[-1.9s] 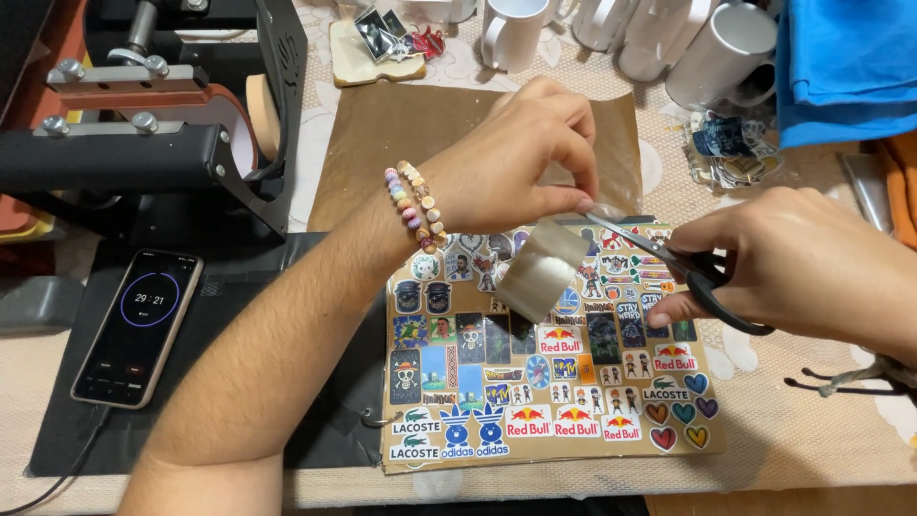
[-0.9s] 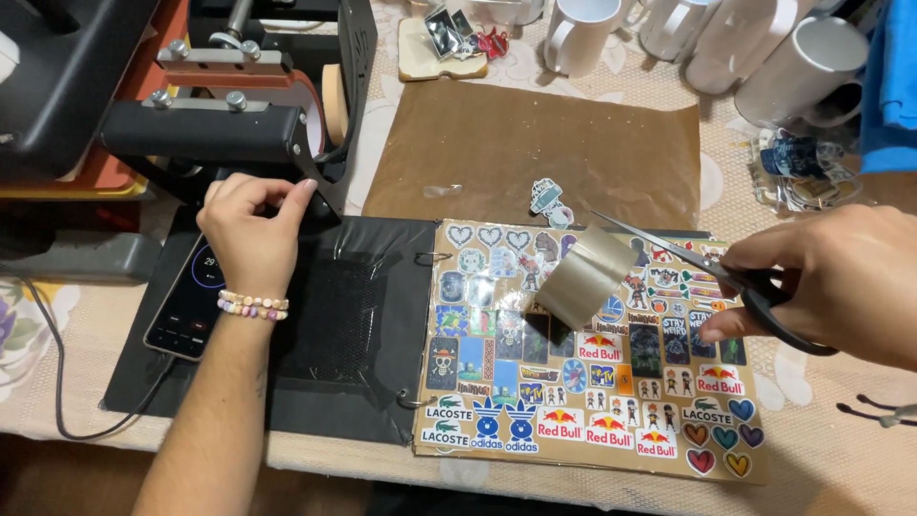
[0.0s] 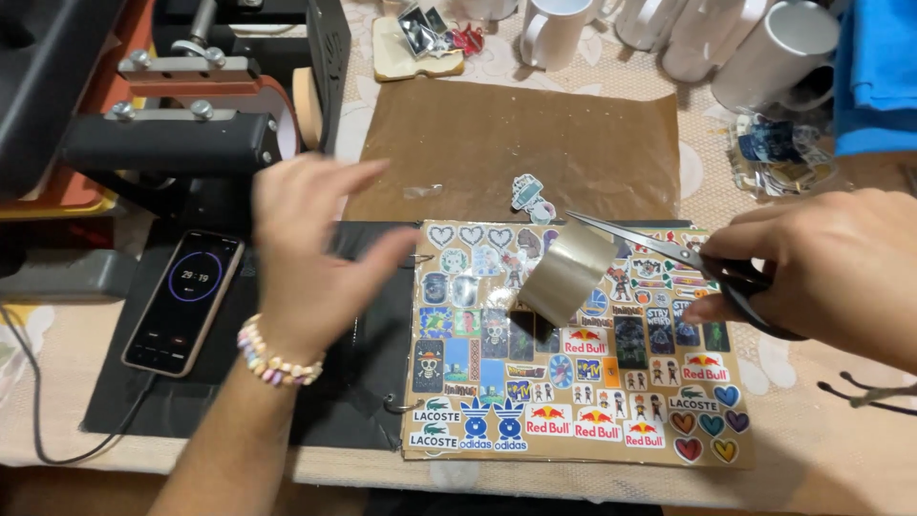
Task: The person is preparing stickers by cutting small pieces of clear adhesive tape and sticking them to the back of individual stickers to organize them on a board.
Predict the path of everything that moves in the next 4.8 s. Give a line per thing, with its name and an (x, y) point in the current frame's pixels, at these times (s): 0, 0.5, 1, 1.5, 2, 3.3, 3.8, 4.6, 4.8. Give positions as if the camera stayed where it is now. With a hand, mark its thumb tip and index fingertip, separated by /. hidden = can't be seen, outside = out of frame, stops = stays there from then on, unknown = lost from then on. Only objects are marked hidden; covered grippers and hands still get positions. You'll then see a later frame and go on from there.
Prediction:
black-handled scissors: (693, 261) (697, 257) (730, 285) (702, 274) (700, 271) (690, 256) (692, 257) (685, 239) (684, 236)
roll of clear tape: (566, 272) (569, 275) (575, 278) (574, 276) (573, 272) (578, 259) (580, 260) (584, 270) (582, 270)
left hand: (424, 235)/(392, 179) (607, 246)/(602, 231) (624, 239)/(610, 230) (625, 239)/(614, 229) (625, 235)/(610, 223) (292, 168)/(258, 174) (283, 162)/(238, 158) (604, 247)/(608, 226) (600, 234)/(599, 228)
right hand: (686, 316)/(729, 276) (709, 284)/(757, 284) (706, 358)/(769, 310) (672, 333)/(751, 296) (678, 334)/(747, 297) (682, 316)/(723, 275) (684, 315)/(728, 275) (695, 275)/(741, 260) (727, 247)/(739, 252)

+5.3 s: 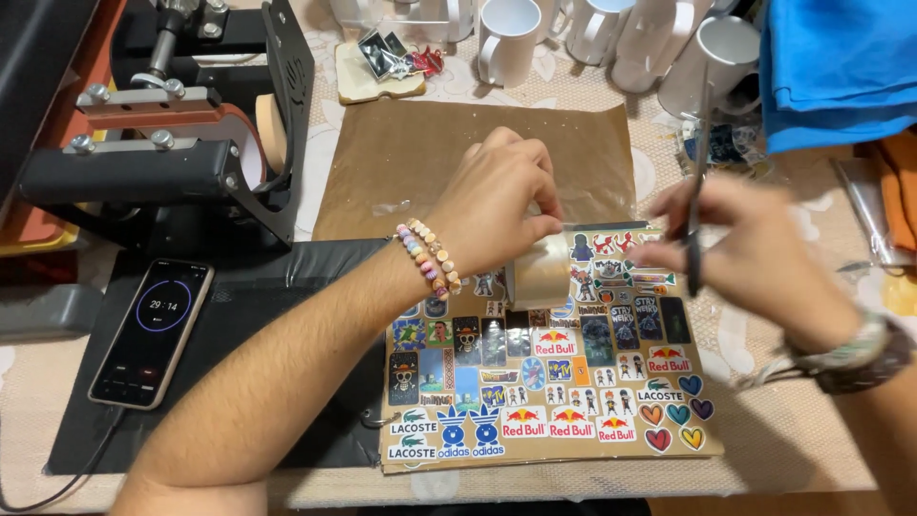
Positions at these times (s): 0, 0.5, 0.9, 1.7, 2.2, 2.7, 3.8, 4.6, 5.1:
black-handled scissors: (698, 186) (582, 247) (566, 252) (651, 262) (642, 240) (638, 239) (617, 239) stops
roll of clear tape: (540, 268) (531, 262) (518, 282) (506, 278) stops
small piece of clear tape: hidden hidden hidden hidden hidden hidden (285, 273) (277, 237) hidden
left hand: (563, 230)/(554, 229) (557, 203)/(545, 207) (559, 200)/(549, 216) (551, 212)/(539, 218) (555, 209)/(542, 214) (558, 207)/(540, 213) (283, 274)/(234, 266) (280, 246)/(207, 243) (525, 274)/(521, 196)
right hand: (626, 265)/(649, 222) (532, 279)/(565, 279) (514, 273)/(542, 290) (648, 338)/(663, 287) (639, 307)/(651, 256) (636, 303)/(644, 258) (628, 299)/(625, 252) (630, 295)/(628, 250) (620, 272)/(642, 243)

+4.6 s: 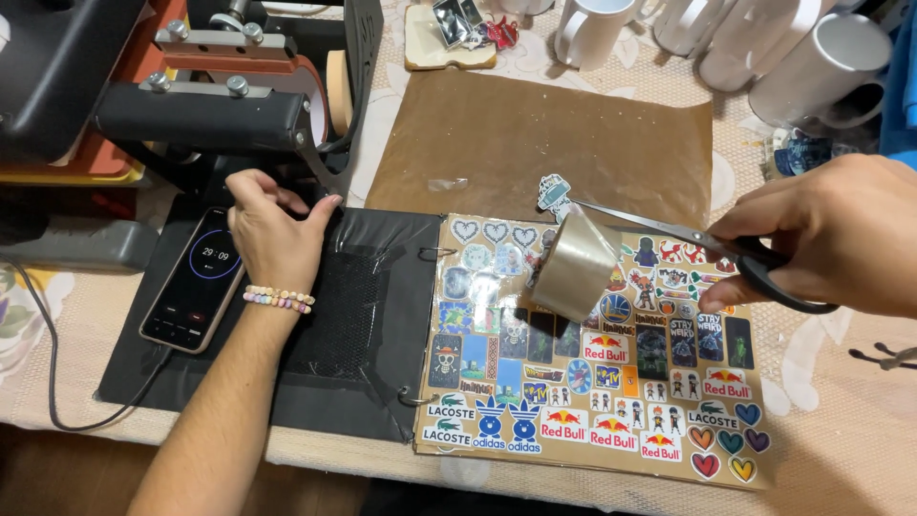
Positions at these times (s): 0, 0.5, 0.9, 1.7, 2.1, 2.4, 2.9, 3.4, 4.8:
black-handled scissors: (702, 239) (706, 236) (718, 233) (712, 254) (731, 196) (714, 183) (699, 184) (712, 187) (713, 236)
roll of clear tape: (575, 267) (576, 268) (583, 272) (584, 266) (593, 259) (593, 256) (587, 260) (593, 255) (585, 260)
left hand: (338, 202)/(271, 189) (611, 263)/(621, 179) (613, 223)/(602, 217) (626, 210)/(609, 209) (631, 213)/(615, 210) (627, 215)/(611, 211) (630, 211)/(629, 194) (638, 204)/(627, 200) (640, 200)/(623, 200)
right hand: (707, 300)/(711, 253) (707, 274)/(735, 247) (748, 256)/(770, 246) (712, 321)/(734, 272) (666, 261)/(708, 240) (637, 224)/(664, 221) (639, 214)/(671, 228) (649, 219)/(682, 232) (703, 300)/(706, 243)

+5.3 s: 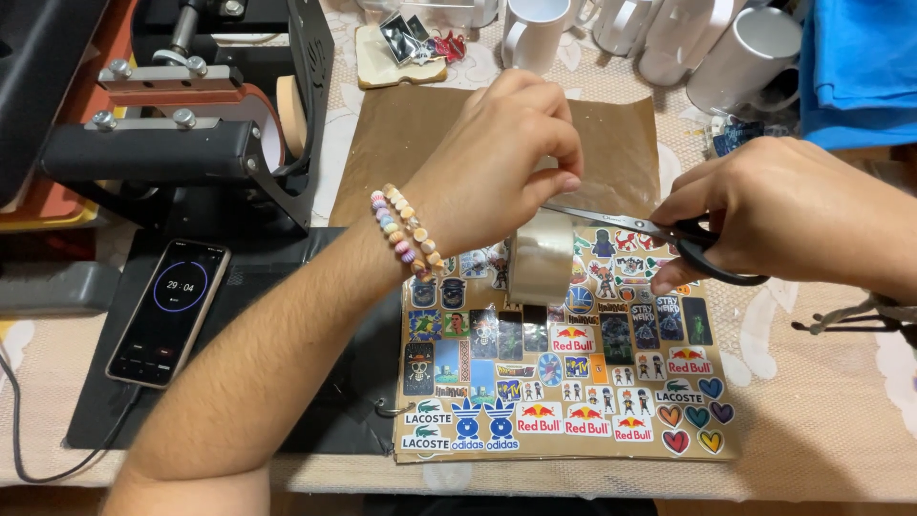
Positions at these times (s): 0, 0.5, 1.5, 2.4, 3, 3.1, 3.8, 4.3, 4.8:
black-handled scissors: (656, 231) (638, 229) (633, 230) (637, 224) (704, 226) (690, 238) (637, 231) stops
small piece of clear tape: (576, 186) (301, 142) (260, 152) hidden hidden hidden hidden hidden hidden
left hand: (579, 185)/(567, 186) (307, 141)/(304, 145) (274, 150)/(193, 118) (563, 234)/(556, 224) (576, 216)/(561, 214) (575, 213)/(560, 211) (568, 214)/(558, 214) (566, 214)/(557, 217) (573, 204)/(558, 202)
right hand: (662, 284)/(651, 230) (654, 281)/(658, 237) (648, 282)/(644, 237) (673, 232)/(675, 222) (689, 282)/(714, 229) (683, 298)/(701, 243) (639, 292)/(655, 238) (639, 297)/(649, 242) (645, 297)/(664, 247)

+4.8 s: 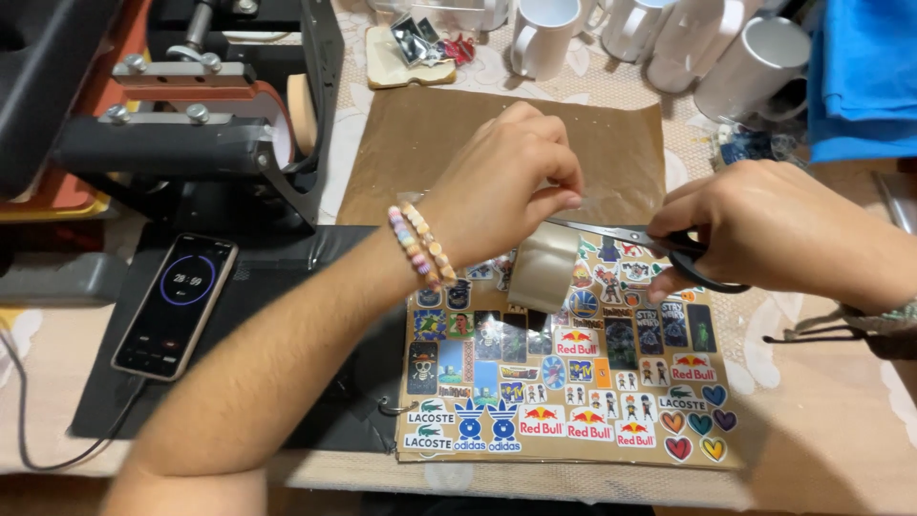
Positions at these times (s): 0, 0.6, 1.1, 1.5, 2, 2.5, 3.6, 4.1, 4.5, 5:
black-handled scissors: (645, 238) (638, 242) (642, 238) (647, 239) (644, 240) (639, 238) (656, 206) (684, 222) (655, 229) (644, 228)
small piece of clear tape: (585, 205) (323, 252) (253, 246) (127, 198) (131, 162) (135, 162) hidden hidden hidden hidden
left hand: (585, 204)/(570, 202) (320, 255)/(311, 262) (248, 247)/(237, 252) (121, 204)/(98, 214) (133, 161)/(134, 185) (139, 158)/(127, 194) (570, 221)/(567, 216) (574, 211)/(569, 218) (570, 212)/(562, 219) (570, 216)/(561, 222)
right hand: (653, 299)/(673, 251) (649, 294)/(663, 249) (652, 287)/(663, 248) (658, 292)/(665, 249) (652, 290)/(658, 249) (647, 289)/(659, 246) (703, 181)/(696, 200) (681, 268)/(691, 223) (655, 283)/(665, 238) (644, 282)/(651, 240)

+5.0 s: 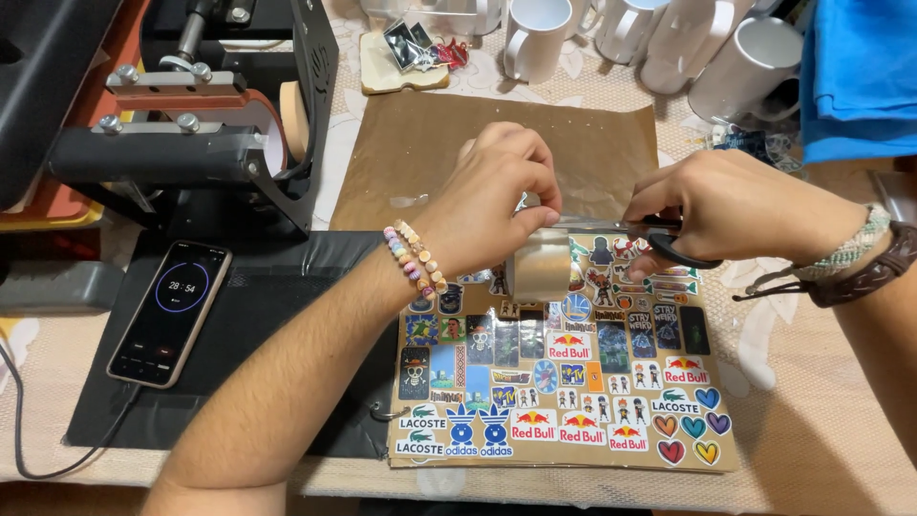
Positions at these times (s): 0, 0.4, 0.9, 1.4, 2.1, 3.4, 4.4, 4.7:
black-handled scissors: (630, 228) (630, 230) (633, 232) (629, 227) (707, 161) (763, 294) stops
roll of clear tape: (539, 265) (538, 266) (540, 266) (536, 258) (541, 256) (533, 258) (531, 256) (523, 251)
small piece of clear tape: hidden hidden hidden (571, 124) (567, 133) (545, 137) (539, 131) (478, 93)
left hand: (556, 218)/(547, 224) (557, 218)/(548, 223) (556, 214)/(550, 219) (546, 240)/(557, 135) (539, 228)/(560, 147) (541, 245)/(544, 151) (547, 248)/(538, 147) (539, 241)/(476, 117)
right hand: (633, 282)/(639, 240) (634, 282)/(639, 241) (640, 269)/(645, 242) (637, 267)/(655, 236) (709, 191)/(738, 180) (561, 247)/(571, 238) (539, 281)/(533, 273) (538, 296)/(546, 286)

